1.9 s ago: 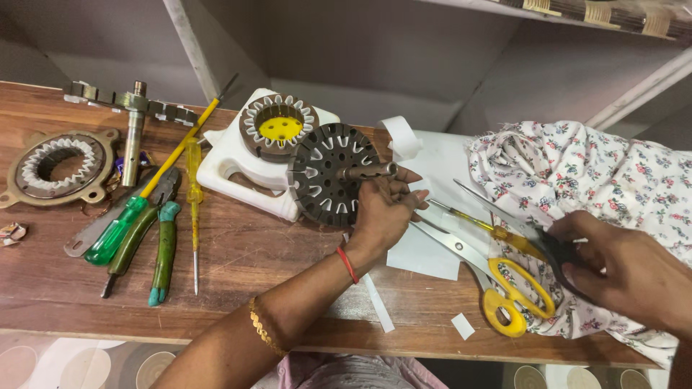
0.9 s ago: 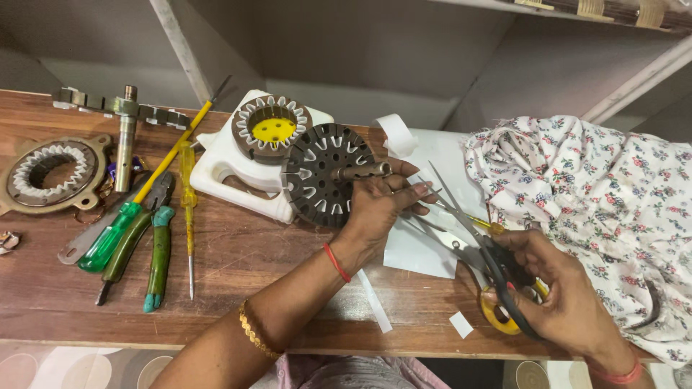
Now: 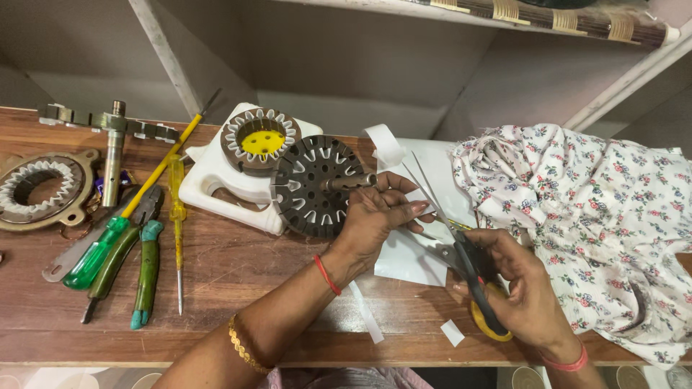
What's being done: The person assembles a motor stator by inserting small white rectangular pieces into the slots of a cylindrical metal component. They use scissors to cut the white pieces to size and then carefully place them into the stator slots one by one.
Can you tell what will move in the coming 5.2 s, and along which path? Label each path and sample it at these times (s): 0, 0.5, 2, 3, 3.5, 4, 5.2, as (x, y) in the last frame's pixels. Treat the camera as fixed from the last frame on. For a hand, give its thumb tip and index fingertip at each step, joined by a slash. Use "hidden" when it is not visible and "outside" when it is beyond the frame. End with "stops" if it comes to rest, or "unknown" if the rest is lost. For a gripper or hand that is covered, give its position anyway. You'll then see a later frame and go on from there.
black-handled scissors: (461, 246) (460, 248) (464, 252) (485, 239) (484, 242) (484, 242) (493, 238)
left hand: (419, 205)/(415, 188) (419, 203)/(413, 189) (426, 211)/(419, 202) (422, 216)/(420, 184) (415, 213)/(408, 181) (411, 199)/(409, 192) (407, 201)/(406, 187)
right hand: (459, 287)/(464, 243) (459, 287)/(462, 245) (467, 288)/(467, 256) (487, 232)/(477, 203) (424, 203)/(421, 197) (426, 209)/(425, 205) (517, 265)/(514, 231)

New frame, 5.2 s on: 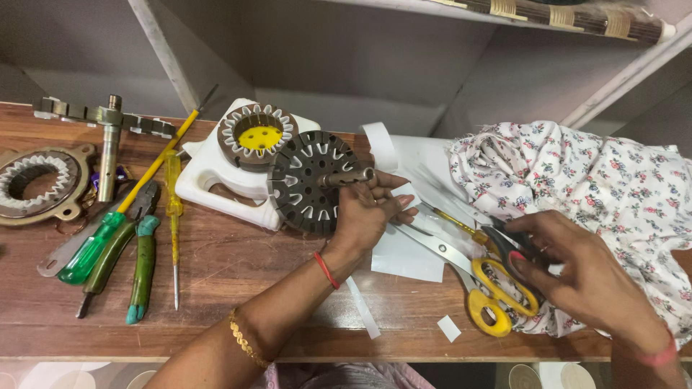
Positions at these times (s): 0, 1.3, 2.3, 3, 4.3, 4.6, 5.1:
black-handled scissors: (492, 234) (458, 244) (462, 245) (492, 228) (488, 244) stops
small white paper piece: (405, 194) (417, 196) (421, 202) (418, 201) (411, 206) (406, 203) (409, 190)
left hand: (407, 198)/(405, 185) (415, 199)/(411, 186) (425, 205)/(418, 195) (423, 209)/(417, 190) (415, 214)/(410, 193) (416, 210)/(409, 203) (408, 199)/(408, 204)
right hand: (515, 262)/(512, 228) (458, 286)/(463, 239) (461, 284)/(464, 247) (503, 254)/(506, 222) (414, 213)/(413, 207) (416, 210)/(419, 203) (416, 203)/(414, 190)

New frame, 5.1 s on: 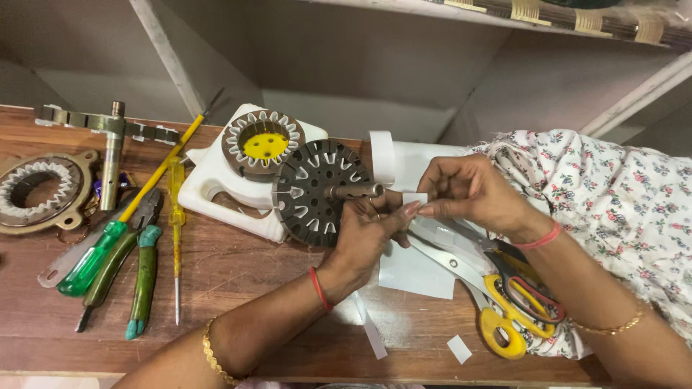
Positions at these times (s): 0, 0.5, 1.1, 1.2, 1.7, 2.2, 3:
small white paper piece: (414, 200) (417, 210) (418, 209) (420, 206) (419, 210) (423, 213) (423, 221)
left hand: (414, 210)/(413, 214) (414, 209)/(414, 209) (413, 209)/(413, 211) (415, 210)/(414, 214) (411, 209)/(413, 211) (413, 208)/(415, 213) (422, 224)/(419, 224)
right hand: (422, 214)/(419, 200) (425, 207)/(420, 206) (423, 213)/(424, 208) (422, 212)/(424, 207) (426, 214)/(420, 202) (428, 214)/(425, 206) (430, 223)/(426, 220)

